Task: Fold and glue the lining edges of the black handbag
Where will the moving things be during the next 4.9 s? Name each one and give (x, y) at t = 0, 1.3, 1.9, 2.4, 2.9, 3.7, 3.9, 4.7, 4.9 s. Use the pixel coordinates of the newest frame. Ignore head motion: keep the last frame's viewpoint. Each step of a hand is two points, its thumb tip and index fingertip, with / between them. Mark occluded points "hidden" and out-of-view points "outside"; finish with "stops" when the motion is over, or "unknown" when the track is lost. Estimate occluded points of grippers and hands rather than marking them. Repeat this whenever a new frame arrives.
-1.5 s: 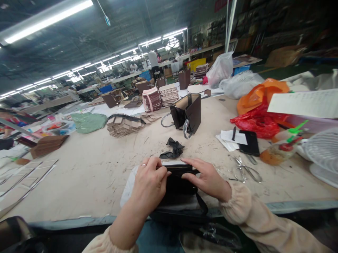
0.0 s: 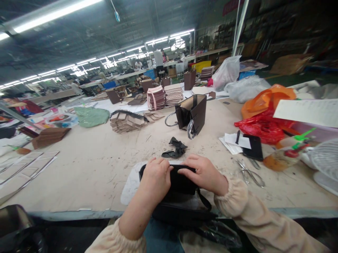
black handbag: (178, 195) (178, 196) (178, 197) (176, 192) (173, 187) (169, 197) (170, 198) (170, 205) (167, 206)
left hand: (170, 167)/(169, 173) (170, 166)/(168, 173) (168, 166)/(166, 172) (166, 167)/(164, 173) (164, 168)/(161, 170) (154, 171)/(152, 176) (155, 170)/(152, 175) (156, 170)/(153, 175) (155, 176)/(153, 178)
right hand: (180, 172)/(179, 170) (179, 170)/(183, 172) (182, 169)/(180, 171) (180, 171)/(178, 169) (178, 171)/(178, 171) (169, 172)/(167, 168) (169, 173)/(167, 170) (165, 172)/(171, 175) (165, 173)/(172, 176)

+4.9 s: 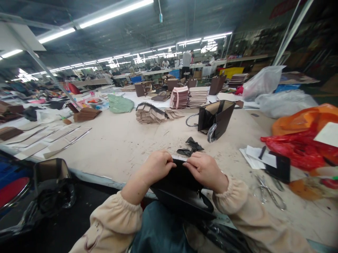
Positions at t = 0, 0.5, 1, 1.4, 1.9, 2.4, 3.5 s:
black handbag: (182, 192) (182, 189) (181, 192) (183, 194) (177, 194) (184, 192) (191, 196)
left hand: (175, 164)/(172, 166) (170, 160)/(168, 162) (171, 157)/(169, 161) (172, 158)/(169, 161) (169, 161)/(167, 164) (168, 173)/(175, 162) (181, 160)/(179, 161)
right hand: (185, 164)/(189, 168) (186, 162)/(192, 169) (187, 163)/(191, 169) (186, 167)/(186, 163) (178, 161)/(182, 166) (194, 162)/(199, 168) (197, 164)/(202, 170)

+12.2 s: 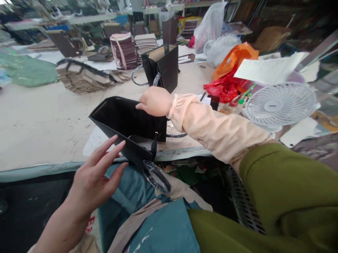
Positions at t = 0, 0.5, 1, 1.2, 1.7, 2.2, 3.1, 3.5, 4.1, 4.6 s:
black handbag: (131, 131) (131, 132) (135, 139) (136, 137) (134, 137) (130, 140) stops
left hand: (124, 164)/(124, 144) (140, 151)/(138, 144) (106, 112)/(104, 107) (111, 109)/(110, 106) (111, 107)/(110, 112) stops
right hand: (136, 106)/(144, 106) (136, 106)/(147, 113) (136, 109)/(148, 114) (137, 109)/(149, 114) (135, 109)/(146, 110) (120, 108)/(123, 104) (120, 109)/(128, 109) (118, 106)/(129, 110) (116, 105)/(127, 110) (116, 104)/(126, 110)

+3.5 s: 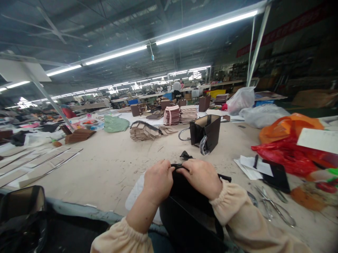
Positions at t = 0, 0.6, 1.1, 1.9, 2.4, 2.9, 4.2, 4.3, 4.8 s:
black handbag: (189, 212) (188, 212) (188, 212) (187, 212) (187, 212) (190, 215) (193, 204) stops
left hand: (171, 167)/(169, 173) (171, 168)/(169, 173) (172, 168)/(169, 173) (170, 177)/(163, 161) (161, 186)/(163, 168) (156, 190)/(166, 175) (169, 171)/(172, 167) (170, 171)/(173, 167) (171, 169)/(174, 168)
right hand: (179, 169)/(186, 172) (179, 168)/(184, 172) (179, 167)/(184, 172) (179, 166)/(182, 172) (179, 166)/(182, 170) (205, 193)/(211, 196) (184, 168)/(191, 173) stops

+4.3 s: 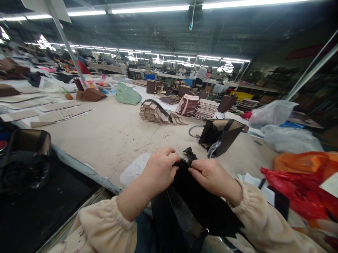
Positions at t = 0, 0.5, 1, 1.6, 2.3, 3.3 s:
black handbag: (190, 209) (191, 208) (190, 210) (190, 211) (190, 210) (180, 213)
left hand: (175, 167)/(179, 163) (176, 165)/(179, 165) (179, 163)/(177, 165) (180, 162)/(177, 163) (177, 166)/(179, 155) (166, 164)/(165, 161)
right hand: (191, 169)/(196, 176) (192, 169)/(198, 176) (190, 170)/(196, 176) (188, 170)/(196, 177) (186, 161)/(190, 166) (182, 161)/(184, 165)

